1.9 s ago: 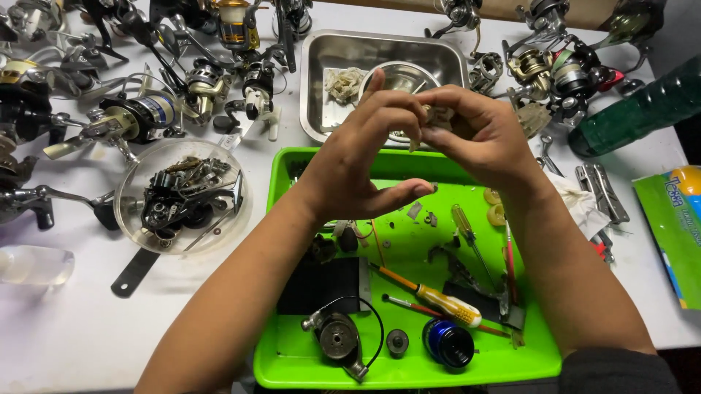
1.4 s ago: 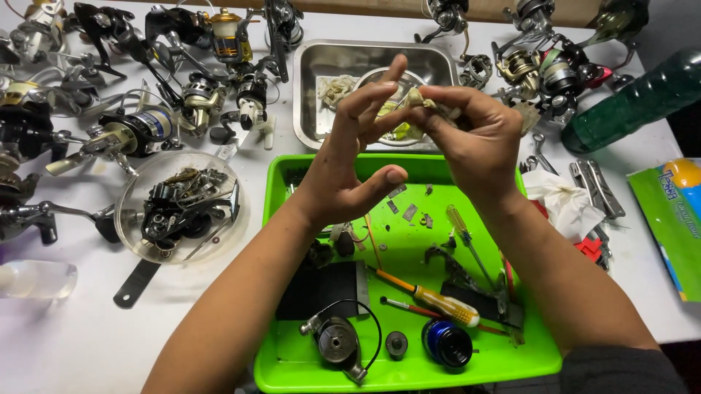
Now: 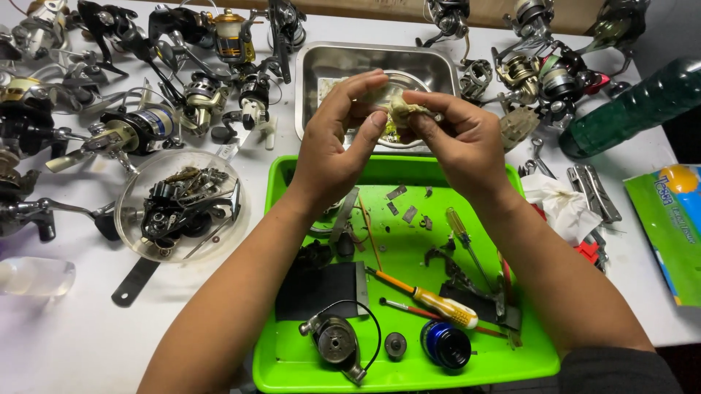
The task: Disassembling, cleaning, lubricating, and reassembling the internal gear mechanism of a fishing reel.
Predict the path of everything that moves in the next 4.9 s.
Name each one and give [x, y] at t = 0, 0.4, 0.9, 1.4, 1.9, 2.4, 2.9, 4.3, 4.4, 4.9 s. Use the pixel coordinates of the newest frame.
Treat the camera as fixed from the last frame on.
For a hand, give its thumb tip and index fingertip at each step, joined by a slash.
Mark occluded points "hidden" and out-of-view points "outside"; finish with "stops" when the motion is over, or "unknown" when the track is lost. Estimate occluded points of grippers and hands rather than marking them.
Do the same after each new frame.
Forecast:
crumpled stained tissue: [403, 111] [395, 116] [389, 115] [391, 118] [387, 117] [380, 120] [381, 120] [390, 123] [391, 126] [385, 125]
left hand: [381, 116]/[385, 82] [383, 122]/[387, 92] [393, 133]/[388, 98] [381, 125]/[385, 104] [373, 125]/[372, 111] [389, 131]/[375, 109] [387, 138]/[387, 100] [375, 148]/[396, 90] [375, 124]/[388, 87] [380, 133]/[377, 95]
right hand: [411, 122]/[406, 97] [403, 132]/[397, 87] [408, 115]/[401, 109] [411, 112]/[405, 116] [406, 121]/[405, 108] [399, 125]/[403, 109] [410, 114]/[409, 104] [405, 114]/[407, 110] [405, 112]/[406, 110] [416, 106]/[413, 85]

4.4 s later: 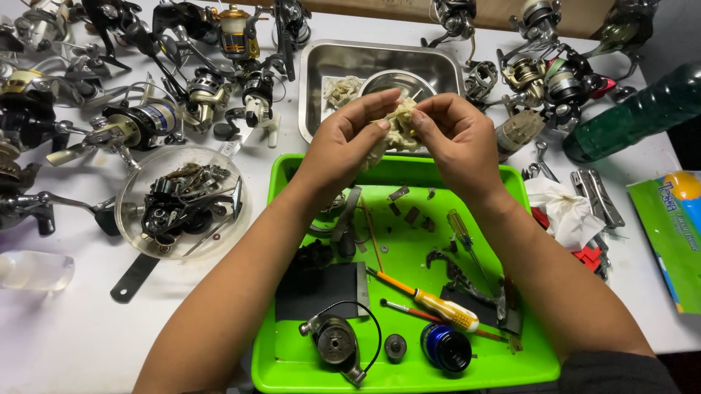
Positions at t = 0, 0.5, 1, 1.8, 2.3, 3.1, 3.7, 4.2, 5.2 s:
crumpled stained tissue: [399, 126] [393, 125] [379, 137] [397, 115] [364, 112] [347, 80] [343, 75] stops
small silver gear: hidden [387, 129] [388, 124] [388, 130] [368, 119] [379, 49] hidden hidden hidden
black open reel body: [313, 257] [313, 257] [313, 257] [313, 257] [313, 257] [313, 257] [313, 257] [313, 257] [330, 255]
left hand: [383, 124]/[397, 87] [387, 134]/[385, 95] [377, 123]/[378, 96] [377, 118]/[382, 86] [338, 89]/[341, 52] [338, 92]/[339, 57] [360, 113]/[377, 94] [359, 115]/[375, 93] [336, 95]/[350, 75]
right hand: [413, 113]/[414, 111] [425, 107]/[423, 85] [403, 125]/[399, 119] [403, 129]/[399, 134] [374, 124]/[378, 114] [382, 52]/[382, 37] [405, 170]/[405, 160] [408, 171]/[396, 164] [358, 241]/[367, 250]

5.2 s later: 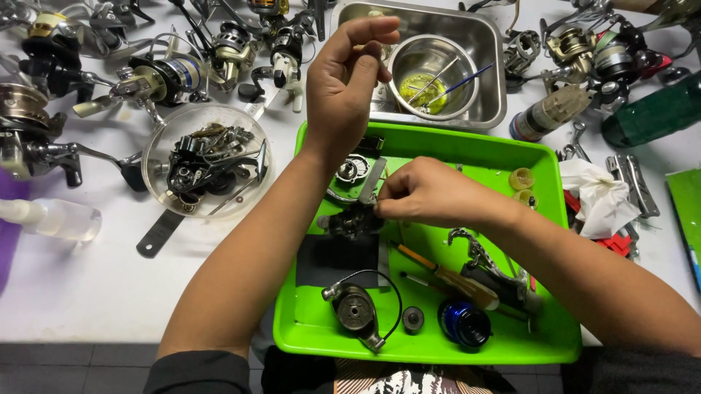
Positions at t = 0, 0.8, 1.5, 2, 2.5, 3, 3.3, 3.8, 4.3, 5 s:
black open reel body: [353, 222] [405, 177] [386, 182] [376, 160] [376, 156] [381, 161] [383, 167] [383, 166] [382, 167] [388, 171]
pink-red handled grease brush: [536, 246] [536, 246] [536, 246] [536, 246] [536, 246] [536, 246] [541, 223] [568, 215] [596, 195] [592, 191]
left hand: [376, 50]/[394, 27] [416, 201]/[421, 148] [397, 203]/[399, 156] [389, 178]/[378, 132] [391, 175]/[371, 140] [392, 181]/[379, 144] [392, 188]/[381, 149] [391, 189]/[380, 148] [389, 193]/[384, 149] [390, 196]/[390, 153]
right hand: [383, 209]/[392, 220] [463, 158]/[452, 153] [438, 161]/[432, 139] [425, 220]/[419, 218] [530, 90]/[518, 59] [558, 217]/[553, 212] [547, 246]/[536, 246] [563, 222]/[553, 220] [563, 205]/[562, 200] [563, 199]/[562, 195]

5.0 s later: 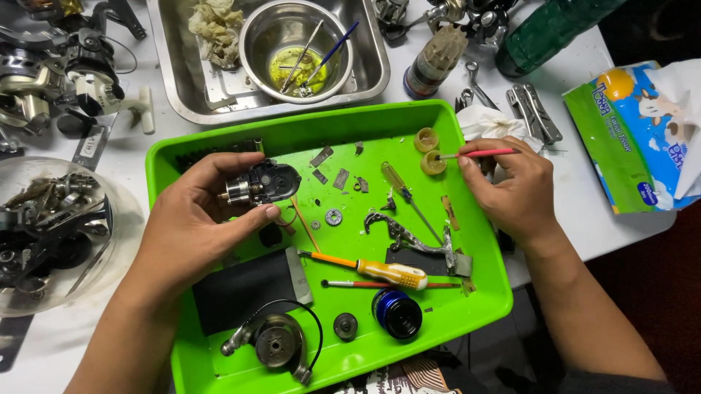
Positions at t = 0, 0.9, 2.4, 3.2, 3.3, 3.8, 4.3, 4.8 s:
black open reel body: [265, 184] [266, 184] [271, 199] stops
pink-red handled grease brush: [478, 153] [474, 152] [251, 193] [267, 183] [264, 188] [271, 188] [253, 219] [255, 232]
left hand: [274, 213]/[263, 161] [274, 213]/[262, 160] [290, 231]/[278, 175] [289, 230]/[276, 174] [289, 229]/[275, 173] [287, 226]/[276, 171] [283, 217]/[273, 173] [284, 215]/[276, 174]
right hand: [465, 158]/[463, 153] [458, 156]/[459, 155] [318, 181]/[318, 173] [328, 171]/[332, 167] [324, 177]/[327, 171] [328, 177]/[331, 168] [319, 193]/[314, 191] [321, 201]/[315, 203]

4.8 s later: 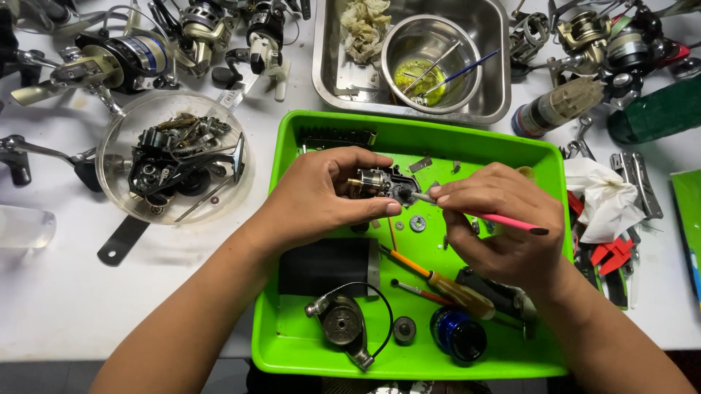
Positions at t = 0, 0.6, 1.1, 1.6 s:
pink-red handled grease brush: [482, 214] [488, 198] [481, 196] [473, 203]
right hand: [443, 206]/[442, 206] [449, 193]/[452, 188] [445, 190]/[444, 191] [437, 204]/[438, 200]

